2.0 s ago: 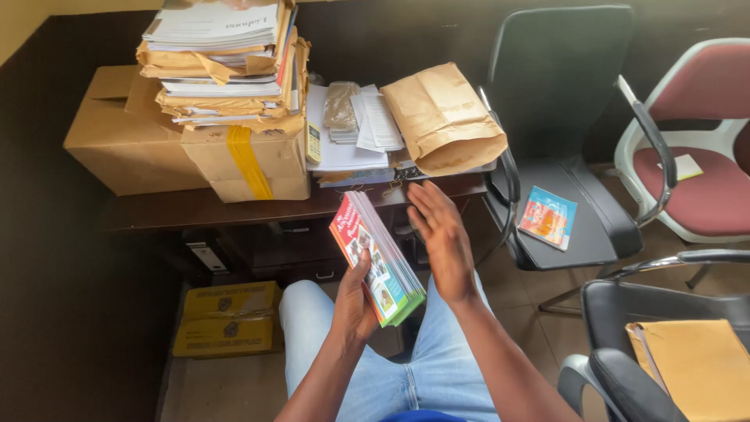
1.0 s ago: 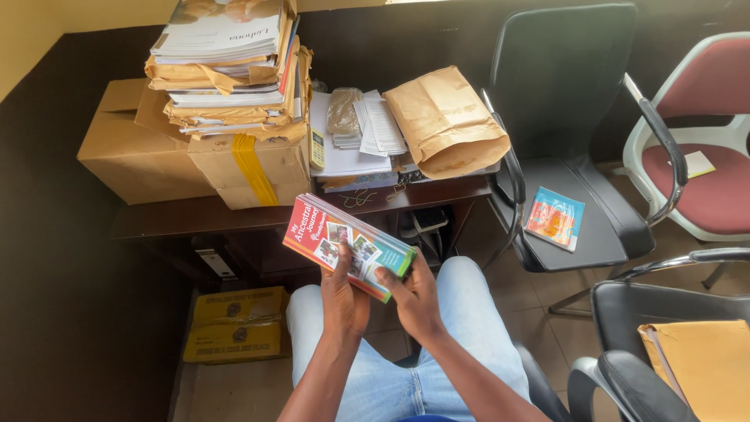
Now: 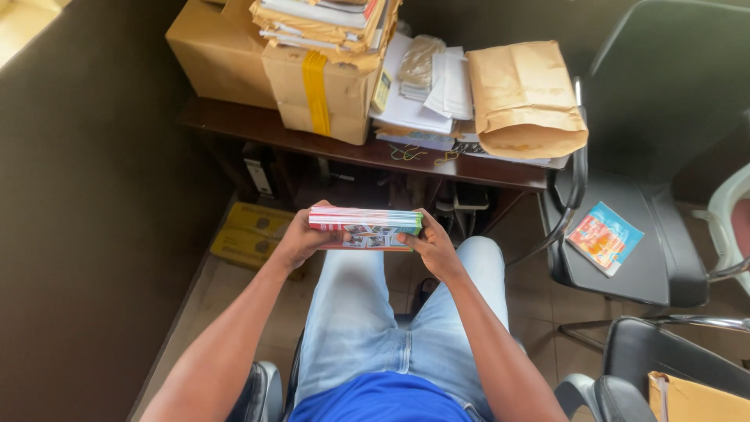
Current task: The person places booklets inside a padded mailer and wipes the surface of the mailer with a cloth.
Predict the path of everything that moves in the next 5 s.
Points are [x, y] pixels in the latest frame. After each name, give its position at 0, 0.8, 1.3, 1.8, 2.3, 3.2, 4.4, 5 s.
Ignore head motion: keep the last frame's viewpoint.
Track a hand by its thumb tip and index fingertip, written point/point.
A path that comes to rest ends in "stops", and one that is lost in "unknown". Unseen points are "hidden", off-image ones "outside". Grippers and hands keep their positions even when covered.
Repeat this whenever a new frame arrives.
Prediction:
stack of colorful booklets: [366, 227] [356, 236] stops
yellow rubber band: [446, 157] [446, 157] [446, 157] [446, 157] [446, 157] [446, 157] [440, 159] [435, 176]
left hand: [349, 236]/[343, 221] [340, 244]/[325, 227] [341, 251]/[339, 232] [317, 212]/[318, 227] [320, 219]/[331, 225] [328, 220]/[323, 220] [344, 251]/[353, 234] [341, 250]/[352, 231]
right hand: [398, 235]/[401, 223] [377, 246]/[385, 217] [387, 236]/[401, 199] [382, 226]/[388, 214] [387, 224]/[383, 224] [369, 245]/[380, 232] [438, 151]/[446, 159] [441, 170]/[443, 170]

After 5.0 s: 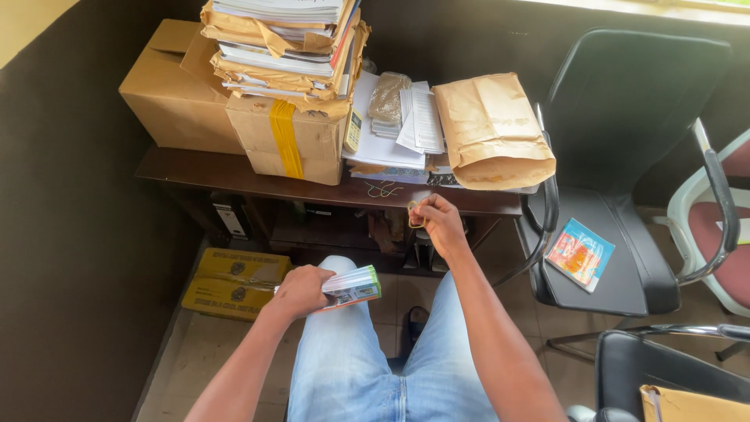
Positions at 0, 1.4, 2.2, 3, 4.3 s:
stack of colorful booklets: [340, 290] [332, 268] [325, 262] [314, 260] [336, 314]
yellow rubber band: [415, 218] [432, 279] [384, 275] hidden [370, 306]
left hand: [326, 300]/[336, 278] [340, 278]/[348, 249] [329, 270]/[333, 252] [312, 274]/[322, 213] [326, 326]/[370, 287]
right hand: [419, 207]/[421, 208] [435, 253]/[385, 234] [416, 250]/[411, 265] [368, 305]/[354, 285] [376, 285]/[370, 282]

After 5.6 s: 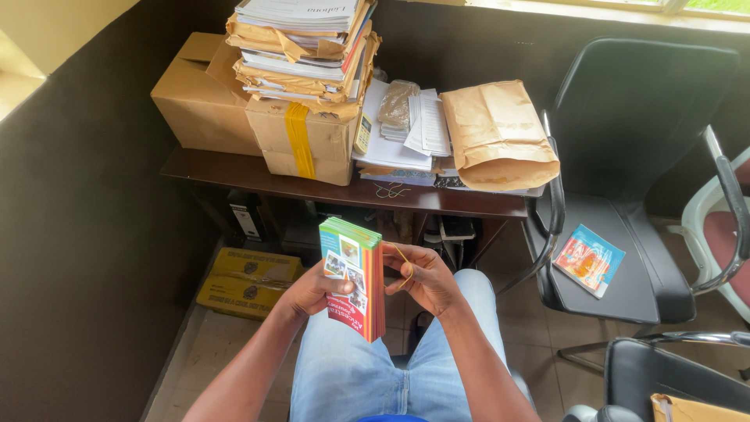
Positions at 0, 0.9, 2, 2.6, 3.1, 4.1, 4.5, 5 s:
stack of colorful booklets: [352, 278] [373, 275] [379, 286] [380, 295] [381, 299] [386, 289] stops
yellow rubber band: [402, 268] [401, 237] [396, 256] [399, 264] [397, 274] [400, 265] stops
left hand: [351, 288]/[364, 262] [377, 286]/[379, 274] [380, 302]/[380, 286] [379, 310]/[381, 290] [381, 312]/[380, 294] [387, 305]/[389, 289] [390, 300]/[391, 284] [392, 293]/[389, 277]
right hand: [407, 266]/[383, 245] [395, 259]/[392, 225] [393, 270]/[391, 238] [399, 280]/[394, 250] [396, 295]/[394, 261] [399, 288]/[413, 248] [397, 285]/[410, 248] [397, 273]/[400, 255]

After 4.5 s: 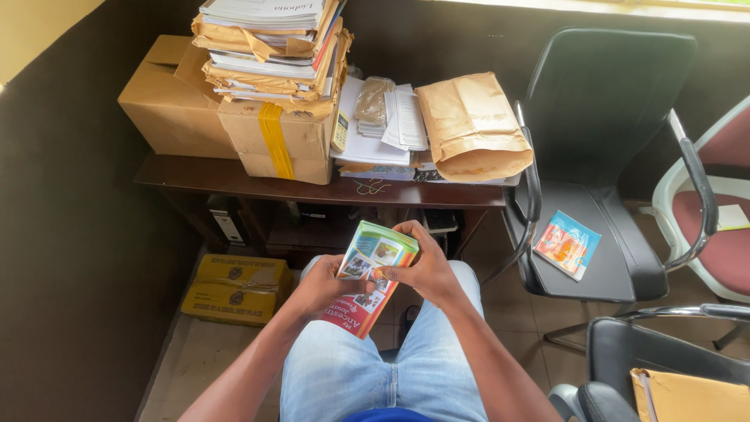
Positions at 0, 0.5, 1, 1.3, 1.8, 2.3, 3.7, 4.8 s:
stack of colorful booklets: [369, 278] [368, 278] [367, 278] [373, 287] [373, 293] [381, 277] [375, 249] [368, 251]
yellow rubber band: [382, 250] [380, 255] [378, 252] [372, 255] [371, 262] [376, 271] [377, 247] [390, 255]
left hand: [374, 290]/[374, 275] [375, 284]/[372, 268] [375, 283]/[370, 263] [355, 245]/[353, 232] [361, 261]/[359, 255] [366, 277]/[347, 268] [348, 245]/[364, 240] [350, 248]/[357, 243]
right hand: [379, 275]/[391, 238] [379, 263]/[382, 246] [383, 253]/[378, 249] [387, 248]/[377, 248] [387, 252]/[377, 253] [401, 236]/[389, 236] [424, 230]/[413, 218] [407, 262]/[413, 262]

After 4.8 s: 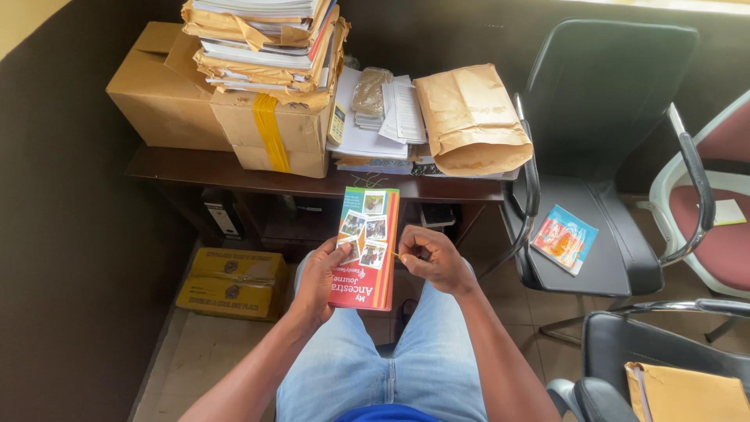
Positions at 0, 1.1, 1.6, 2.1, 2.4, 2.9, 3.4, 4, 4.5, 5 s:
stack of colorful booklets: [364, 247] [373, 248] [369, 259] [358, 242] [372, 254] [366, 257] [377, 274] [370, 249] [340, 256] [336, 271]
yellow rubber band: [387, 252] [373, 246] [367, 256] [353, 242] [369, 250] [370, 251] [377, 273] [362, 252] [350, 262] [339, 272]
left hand: [347, 245]/[354, 239] [342, 240]/[359, 248] [344, 246]/[348, 235] [324, 236]/[315, 226] [307, 225]/[328, 233] [349, 250]/[322, 239] [375, 297]/[365, 269] [369, 257]/[364, 242] [350, 240]/[330, 222] [324, 237]/[317, 220]
right hand: [405, 259]/[411, 259] [385, 258]/[386, 239] [386, 262]/[382, 242] [434, 245]/[399, 227] [415, 241]/[416, 228] [388, 246]/[408, 208] [383, 255]/[386, 209] [373, 234]/[387, 203] [348, 266]/[356, 214] [339, 309]/[368, 230]

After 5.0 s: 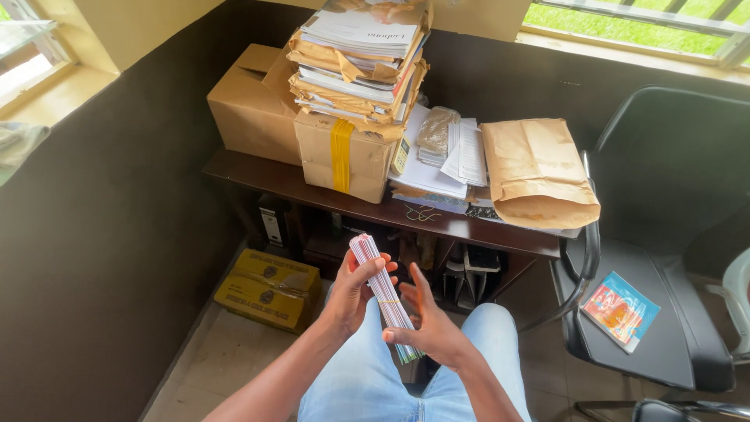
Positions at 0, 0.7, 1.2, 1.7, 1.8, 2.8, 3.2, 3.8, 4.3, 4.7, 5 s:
stack of colorful booklets: [384, 298] [381, 305] [379, 304] [382, 287] [398, 285] [418, 309] [453, 319] [513, 316] [541, 291] [538, 309] [506, 319]
yellow rubber band: [387, 300] [383, 309] [383, 312] [379, 286] [399, 281] [417, 308] [451, 317] [513, 314] [541, 289] [538, 307] [504, 318]
left hand: [381, 263]/[373, 245] [380, 264]/[368, 238] [383, 271]/[369, 237] [353, 249]/[361, 252] [351, 249]/[358, 253] [403, 293]/[393, 281] [446, 294]/[438, 282] [529, 271]/[523, 269] [532, 325]/[528, 305] [514, 330]/[522, 304] [474, 317]/[495, 305]
right hand: [383, 336]/[420, 264] [385, 357]/[405, 283] [385, 358]/[409, 290] [392, 324]/[403, 289] [412, 310]/[417, 292] [472, 316]/[453, 302] [498, 350]/[472, 320] [542, 352]/[521, 320] [542, 321]/[543, 302] [586, 304]/[591, 290] [550, 320]/[539, 304]

